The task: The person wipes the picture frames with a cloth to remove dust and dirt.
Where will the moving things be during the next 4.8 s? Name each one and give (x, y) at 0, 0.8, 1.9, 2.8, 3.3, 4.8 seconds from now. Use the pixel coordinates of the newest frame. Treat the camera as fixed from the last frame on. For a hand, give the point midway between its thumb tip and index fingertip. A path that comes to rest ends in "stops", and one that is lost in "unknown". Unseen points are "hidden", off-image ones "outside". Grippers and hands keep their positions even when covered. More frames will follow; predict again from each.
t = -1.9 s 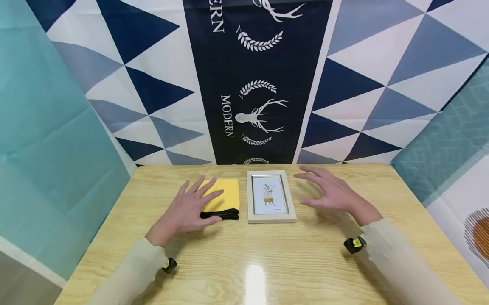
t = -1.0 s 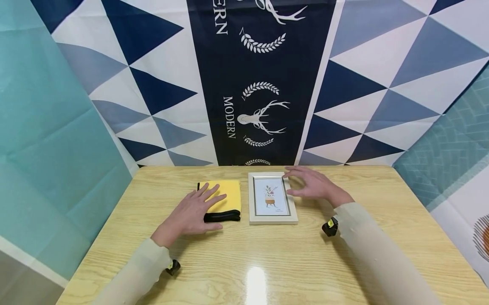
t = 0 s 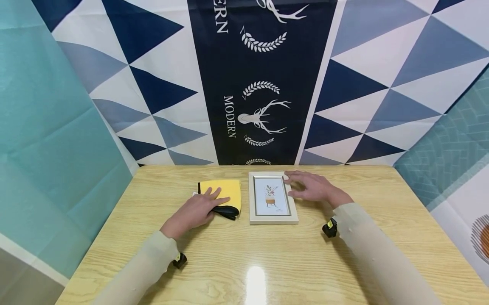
yellow cloth with black trim: (221, 198) (224, 189) (248, 179) (245, 183) (244, 189) (245, 203)
left hand: (229, 205) (231, 191) (254, 179) (256, 189) (256, 196) (256, 210)

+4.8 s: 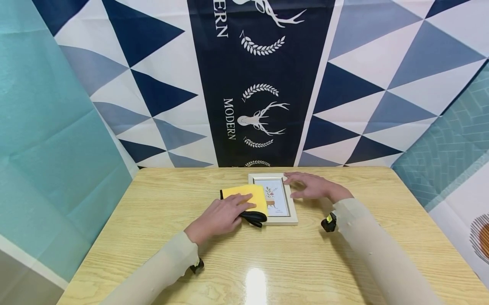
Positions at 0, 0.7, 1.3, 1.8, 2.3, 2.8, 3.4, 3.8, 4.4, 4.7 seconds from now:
yellow cloth with black trim: (245, 204) (246, 191) (247, 182) (246, 182) (246, 186) (246, 192) (247, 207) (247, 210) (246, 207) (246, 202)
left hand: (256, 211) (258, 195) (259, 186) (258, 188) (258, 192) (258, 199) (259, 215) (259, 217) (258, 212) (258, 207)

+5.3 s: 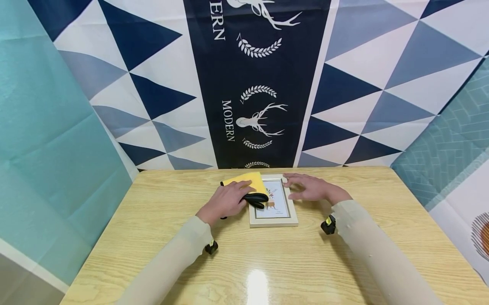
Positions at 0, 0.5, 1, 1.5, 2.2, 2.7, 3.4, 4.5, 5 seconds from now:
yellow cloth with black trim: (246, 190) (247, 183) (247, 182) (243, 178) (237, 177) (243, 180) (244, 183) (244, 202) (245, 206)
left hand: (258, 194) (258, 187) (256, 185) (247, 173) (245, 171) (250, 171) (251, 176) (253, 197) (253, 203)

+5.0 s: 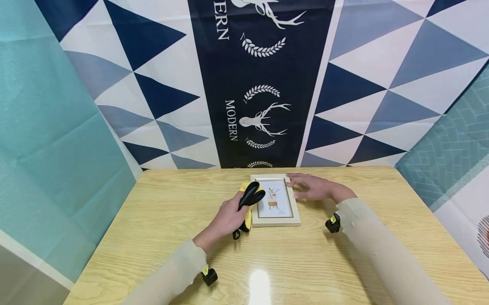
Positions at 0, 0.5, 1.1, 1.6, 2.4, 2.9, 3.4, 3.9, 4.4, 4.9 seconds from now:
yellow cloth with black trim: (248, 206) (248, 205) (248, 195) (248, 185) (248, 180) (249, 185) (249, 194) (249, 203) stops
left hand: (256, 202) (256, 202) (256, 192) (255, 182) (255, 176) (256, 179) (255, 188) (257, 198) stops

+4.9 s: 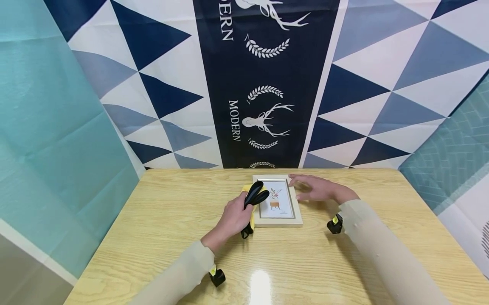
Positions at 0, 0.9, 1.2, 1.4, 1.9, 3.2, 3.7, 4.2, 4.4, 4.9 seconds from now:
yellow cloth with black trim: (251, 207) (252, 188) (252, 184) (252, 183) (250, 178) (257, 212) (258, 220) (261, 221) (265, 221) (271, 222)
left hand: (259, 200) (260, 184) (259, 180) (259, 179) (256, 171) (265, 216) (269, 226) (275, 229) (279, 230) (288, 228)

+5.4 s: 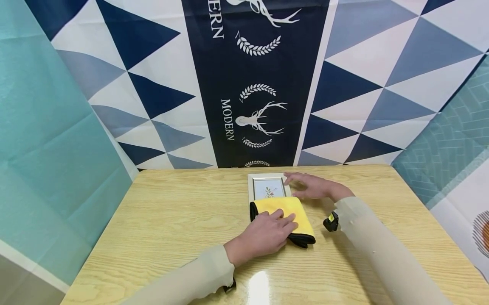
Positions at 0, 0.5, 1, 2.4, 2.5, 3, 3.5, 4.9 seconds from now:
yellow cloth with black trim: (282, 220) (282, 220) (277, 222) (261, 224) (263, 223) (273, 223) (288, 223) (259, 225)
left hand: (300, 230) (300, 229) (294, 228) (274, 229) (278, 228) (291, 228) (307, 233) (273, 232)

